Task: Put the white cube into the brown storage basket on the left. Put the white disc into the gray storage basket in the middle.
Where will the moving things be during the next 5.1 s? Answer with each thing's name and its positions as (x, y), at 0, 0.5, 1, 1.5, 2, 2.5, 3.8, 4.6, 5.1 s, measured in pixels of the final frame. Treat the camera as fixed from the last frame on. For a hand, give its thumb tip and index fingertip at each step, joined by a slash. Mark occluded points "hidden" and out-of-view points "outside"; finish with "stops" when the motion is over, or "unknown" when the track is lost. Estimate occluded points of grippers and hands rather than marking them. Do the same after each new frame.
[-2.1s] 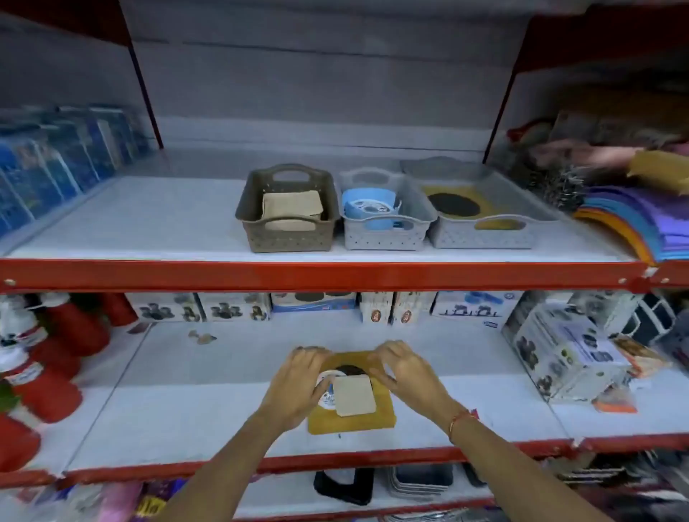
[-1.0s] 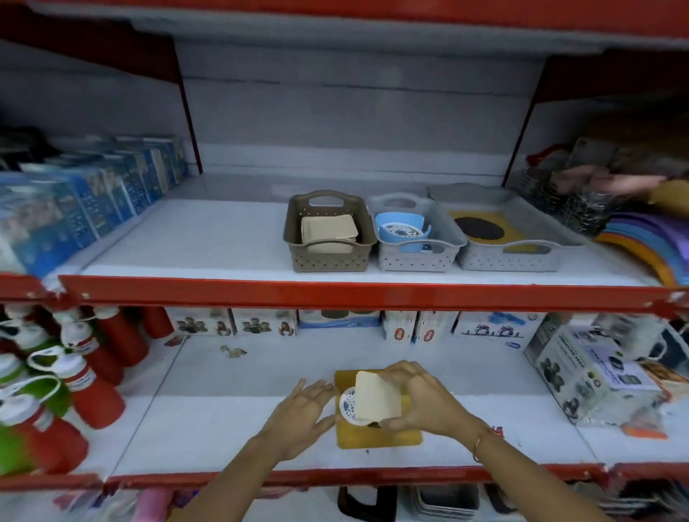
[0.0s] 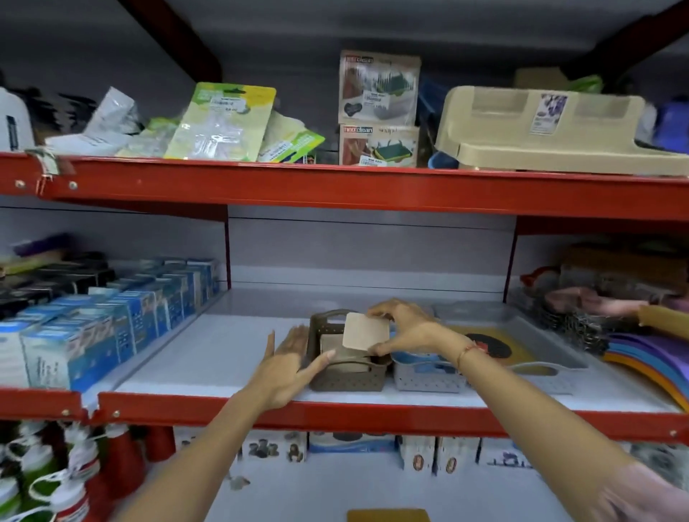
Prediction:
off-white square piece: (366, 333) (347, 347) (342, 351) stops
white perforated disc: outside outside outside outside outside outside (458, 341) (409, 347) (415, 349)
left hand: (329, 354)/(311, 324) (330, 354)/(319, 324) (332, 355)/(319, 325) (358, 471)/(367, 446) outside outside (405, 348)/(402, 340) (413, 361)/(396, 345) (416, 412)/(421, 407)
right hand: (370, 352)/(368, 313) (352, 341)/(354, 338) (354, 333)/(355, 344) (401, 439)/(395, 449) outside outside (447, 362)/(463, 317) (411, 344)/(427, 355) (454, 397)/(448, 405)

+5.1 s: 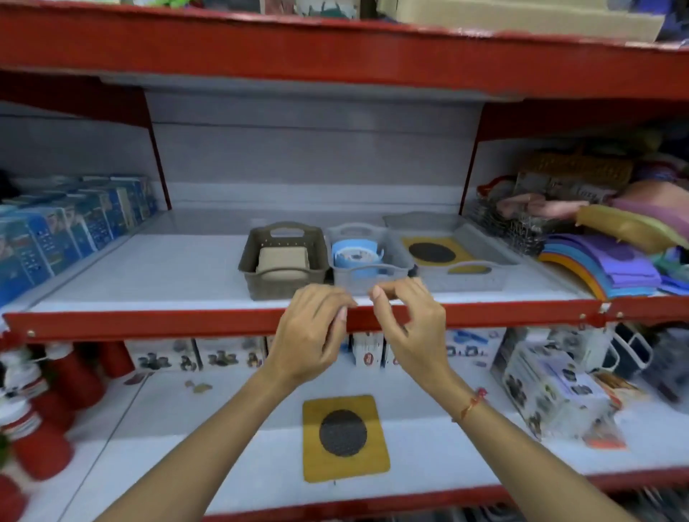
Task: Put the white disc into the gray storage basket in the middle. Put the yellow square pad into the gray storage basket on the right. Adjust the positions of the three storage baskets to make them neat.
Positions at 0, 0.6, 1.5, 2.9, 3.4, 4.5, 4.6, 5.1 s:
yellow square pad with black mesh circle: (343, 435) (343, 427) (350, 442) (458, 235) (449, 239) (431, 245) stops
left hand: (341, 302)/(348, 298) (303, 438)/(287, 428) (326, 509)/(283, 444) (438, 248)/(423, 253) (417, 245)/(414, 245) (363, 182)/(343, 212) (365, 183)/(347, 213) (370, 175)/(346, 203)
right hand: (379, 286)/(374, 294) (367, 449)/(381, 412) (393, 508)/(399, 423) (484, 248)/(479, 245) (472, 259)/(466, 252) (380, 210)/(379, 213) (379, 210)/(379, 212) (377, 206)/(375, 212)

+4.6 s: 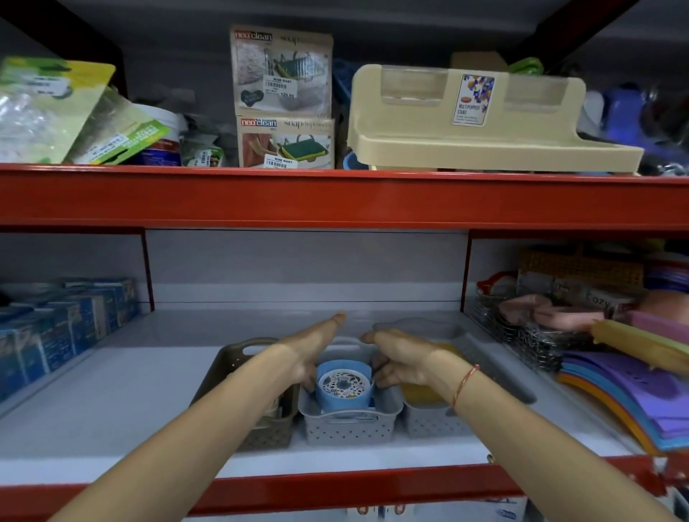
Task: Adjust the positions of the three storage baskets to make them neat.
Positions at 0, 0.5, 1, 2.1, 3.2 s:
brown storage basket: (248, 397) (248, 397) (246, 400) (250, 402) (238, 422)
small gray storage basket: (349, 398) (349, 398) (332, 409) (331, 399) (353, 432)
left hand: (344, 310)/(329, 337) (348, 303)/(327, 327) (246, 319)/(239, 356) (277, 392)/(279, 413) (300, 473)/(304, 433)
right hand: (362, 340)/(364, 336) (359, 334)/(361, 336) (264, 341)/(253, 356) (318, 383)/(308, 402) (429, 417)/(451, 454)

